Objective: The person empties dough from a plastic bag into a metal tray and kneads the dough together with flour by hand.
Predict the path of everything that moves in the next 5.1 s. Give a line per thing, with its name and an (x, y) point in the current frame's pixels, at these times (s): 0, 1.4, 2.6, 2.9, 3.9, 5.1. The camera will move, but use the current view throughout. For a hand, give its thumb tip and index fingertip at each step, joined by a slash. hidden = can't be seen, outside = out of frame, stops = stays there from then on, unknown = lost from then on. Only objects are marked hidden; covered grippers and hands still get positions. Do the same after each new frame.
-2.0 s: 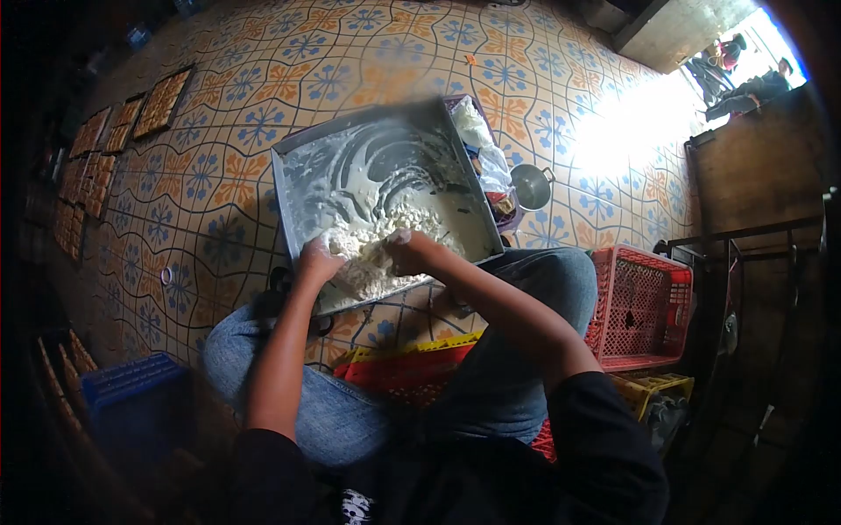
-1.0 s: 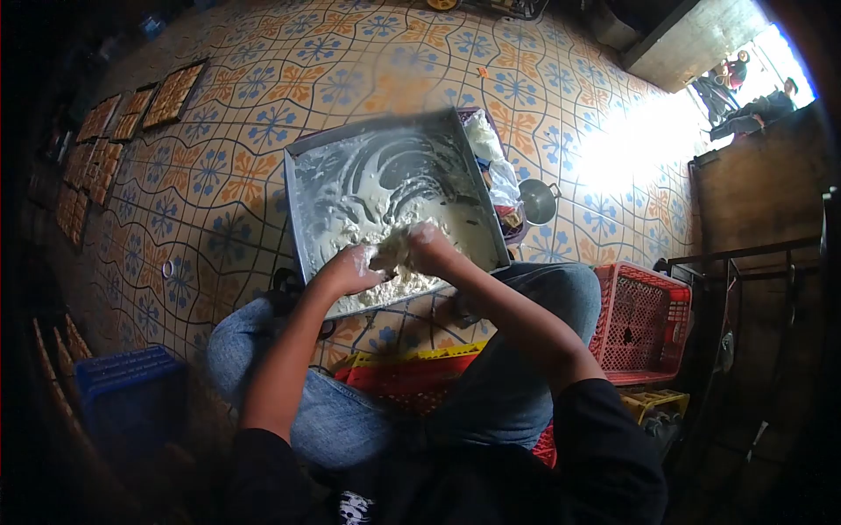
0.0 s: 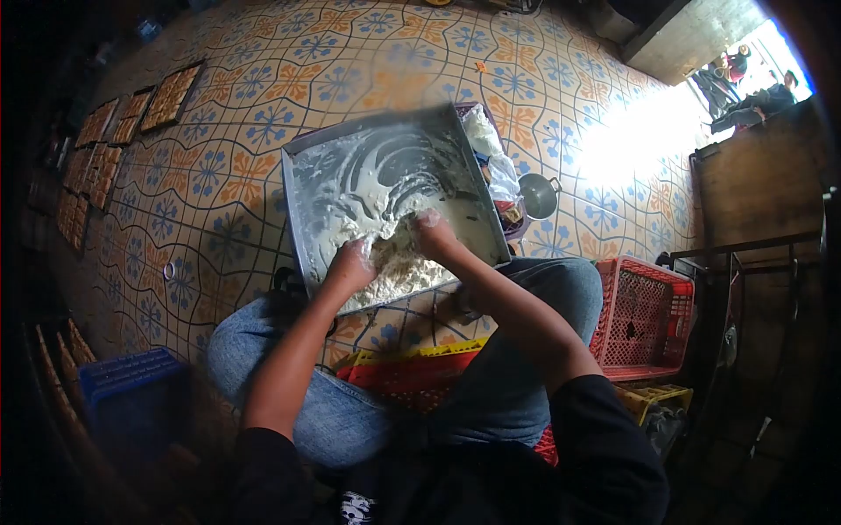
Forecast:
left hand: (378, 263)/(373, 240) (373, 291)/(379, 267) (373, 285)/(376, 263) (370, 263)/(367, 235) (347, 240)/(345, 222) (371, 210)/(366, 183)
right hand: (410, 237)/(414, 233) (417, 280)/(403, 261) (406, 272)/(402, 259) (417, 245)/(421, 226) (394, 284)/(390, 277) (437, 209)/(436, 197)

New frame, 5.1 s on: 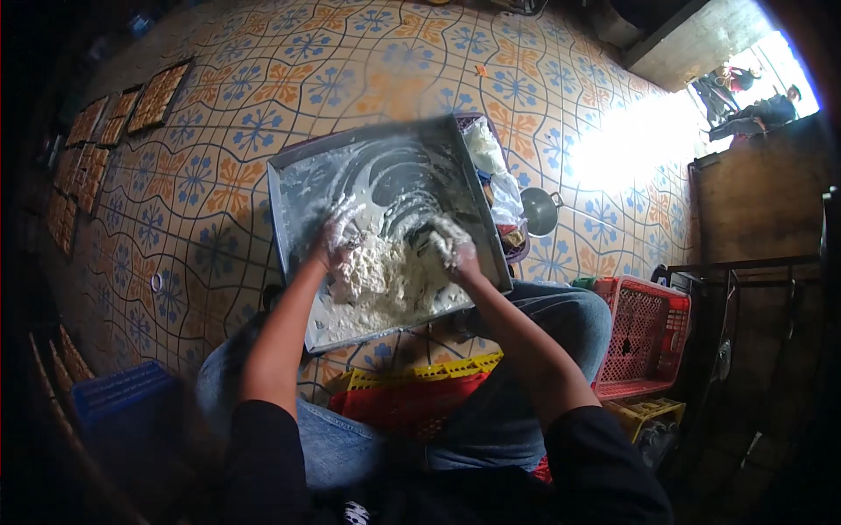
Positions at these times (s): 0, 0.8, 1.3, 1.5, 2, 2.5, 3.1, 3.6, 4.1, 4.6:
sticky white dough: (384, 273) (376, 286) (391, 282) (391, 278) (374, 296) (380, 290) (378, 294) (377, 294) (383, 283) (374, 295)
left hand: (365, 240)/(360, 207) (348, 284)/(344, 257) (376, 305)/(361, 287) (379, 300)/(369, 291) (328, 263)/(334, 256) (360, 298)/(349, 275) (351, 285)/(348, 264) (339, 276)/(340, 261) (363, 304)/(356, 290) (338, 275)/(339, 263)
right hand: (437, 237)/(436, 223) (383, 283)/(379, 267) (402, 291)/(408, 277) (402, 279)/(407, 272) (364, 311)/(357, 295) (379, 300)/(375, 272) (404, 267)/(408, 261) (390, 289)/(392, 271) (380, 298)/(385, 286) (391, 287)/(393, 278)

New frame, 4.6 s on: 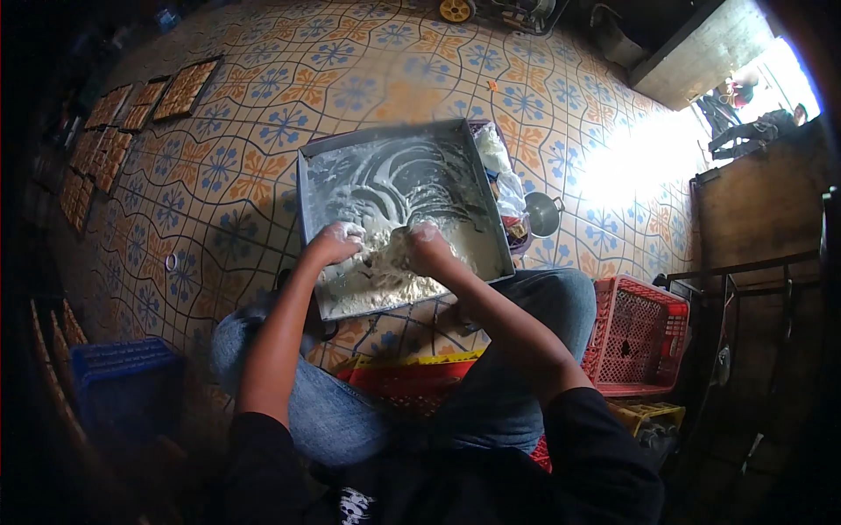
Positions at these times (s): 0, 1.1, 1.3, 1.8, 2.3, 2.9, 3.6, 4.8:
sticky white dough: (390, 264) (389, 261) (397, 260) (393, 251) (386, 262) (401, 262) (401, 261) (409, 247)
left hand: (359, 244)/(361, 236) (351, 250)/(354, 239) (354, 250)/(353, 239) (356, 252)/(357, 242) (350, 249)/(353, 242) (374, 262)/(372, 230) (384, 277)/(388, 265) (390, 289)/(375, 235)
right hand: (406, 256)/(409, 248) (397, 265)/(403, 261) (412, 235)/(433, 220) (401, 266)/(402, 262) (398, 258)/(397, 254) (416, 236)/(422, 217) (408, 248)/(411, 236) (439, 258)/(435, 210)

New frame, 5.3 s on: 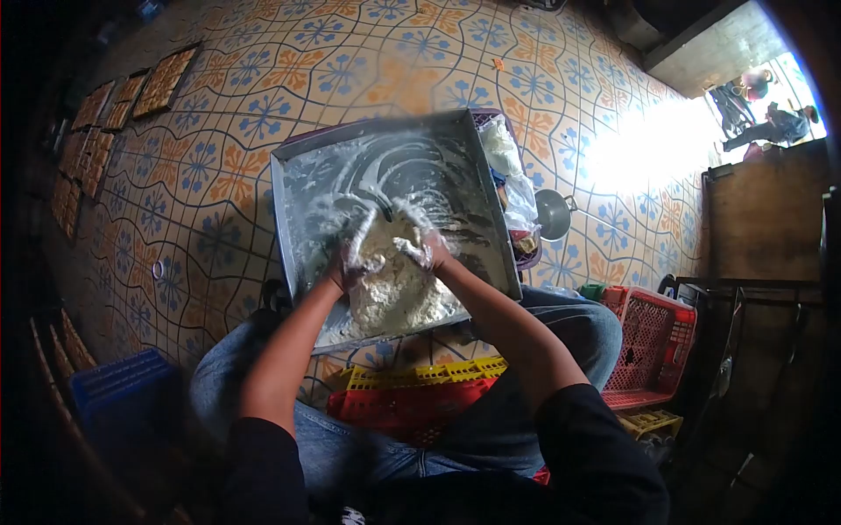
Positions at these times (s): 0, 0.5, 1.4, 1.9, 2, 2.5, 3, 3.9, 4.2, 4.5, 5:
sticky white dough: (396, 277) (397, 289) (388, 306) (395, 294) (396, 292) (405, 293) (392, 295) (393, 294) (379, 296) (379, 301) (385, 290)
left hand: (387, 264)/(375, 219) (378, 289)/(367, 249) (370, 327)/(365, 297) (358, 298)/(342, 273) (364, 301)/(350, 274) (383, 310)/(373, 281) (324, 259)/(327, 242) (353, 301)/(353, 287) (328, 271)/(329, 257) (331, 276)/(331, 259) (342, 284)/(335, 260)
right hand: (395, 242)/(399, 205) (422, 283)/(421, 264) (399, 325)/(399, 312) (426, 274)/(439, 261) (411, 282)/(420, 255) (415, 264)/(415, 255) (386, 330)/(386, 324) (402, 278)/(406, 262) (376, 298)/(375, 286) (388, 295)/(381, 271) (374, 303)/(378, 293)

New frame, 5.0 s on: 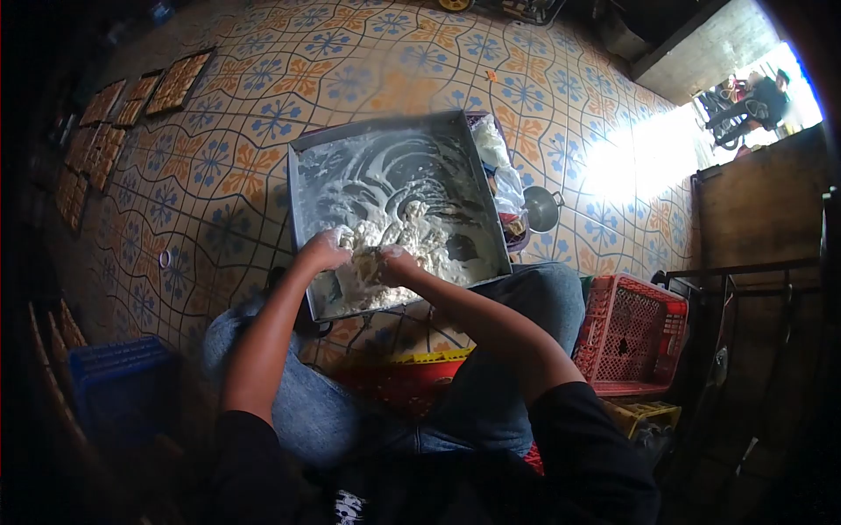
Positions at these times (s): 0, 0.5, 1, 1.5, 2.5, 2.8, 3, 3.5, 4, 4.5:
left hand: (350, 252)/(343, 233) (344, 249)/(343, 234) (341, 250)/(339, 233) (359, 260)/(352, 227) (364, 250)/(364, 240) (364, 262)/(355, 243) (372, 262)/(364, 248) (355, 265)/(351, 251) (341, 253)/(340, 246) (328, 300)/(325, 289)
right hand: (377, 274)/(381, 266) (401, 233)/(404, 235) (401, 237)/(403, 220) (426, 212)/(435, 190) (388, 267)/(384, 245) (406, 271)/(402, 257) (397, 260)/(392, 248) (403, 267)/(400, 266) (378, 273)/(378, 270) (444, 268)/(452, 256)

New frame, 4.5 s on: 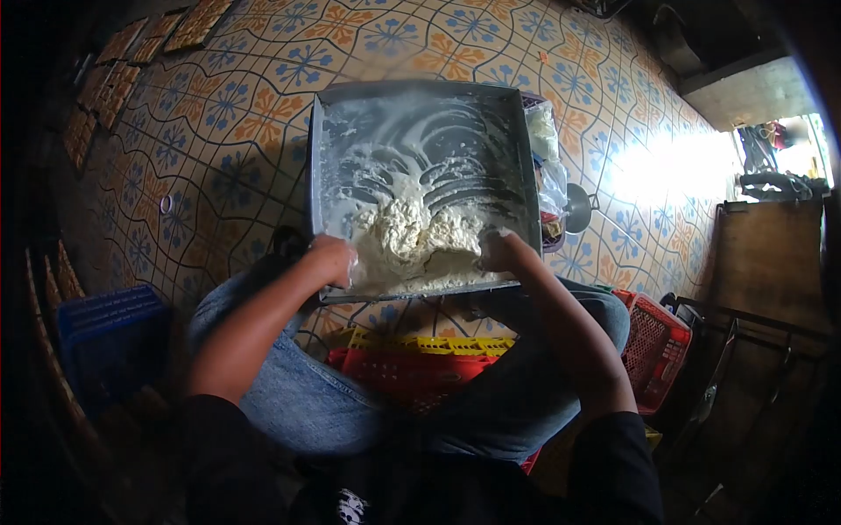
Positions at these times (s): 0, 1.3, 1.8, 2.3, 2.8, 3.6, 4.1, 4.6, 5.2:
sticky white dough: (415, 243) (410, 237) (400, 237) (417, 239) (416, 234) (422, 249) (433, 255) (419, 253) (408, 249)
left hand: (340, 282)/(338, 268) (390, 261)/(385, 237) (370, 221)/(375, 203) (383, 218)/(379, 180) (402, 223)/(405, 184) (408, 247)/(409, 220) (400, 254)/(398, 222) (404, 268)/(393, 248) (378, 210)/(386, 207)
right hand: (474, 264)/(484, 251) (405, 259)/(413, 240) (422, 241)/(424, 233) (453, 201)/(450, 182) (416, 223)/(407, 206) (431, 244)/(431, 232) (466, 224)/(471, 212) (428, 252)/(425, 246) (411, 277)/(404, 263)

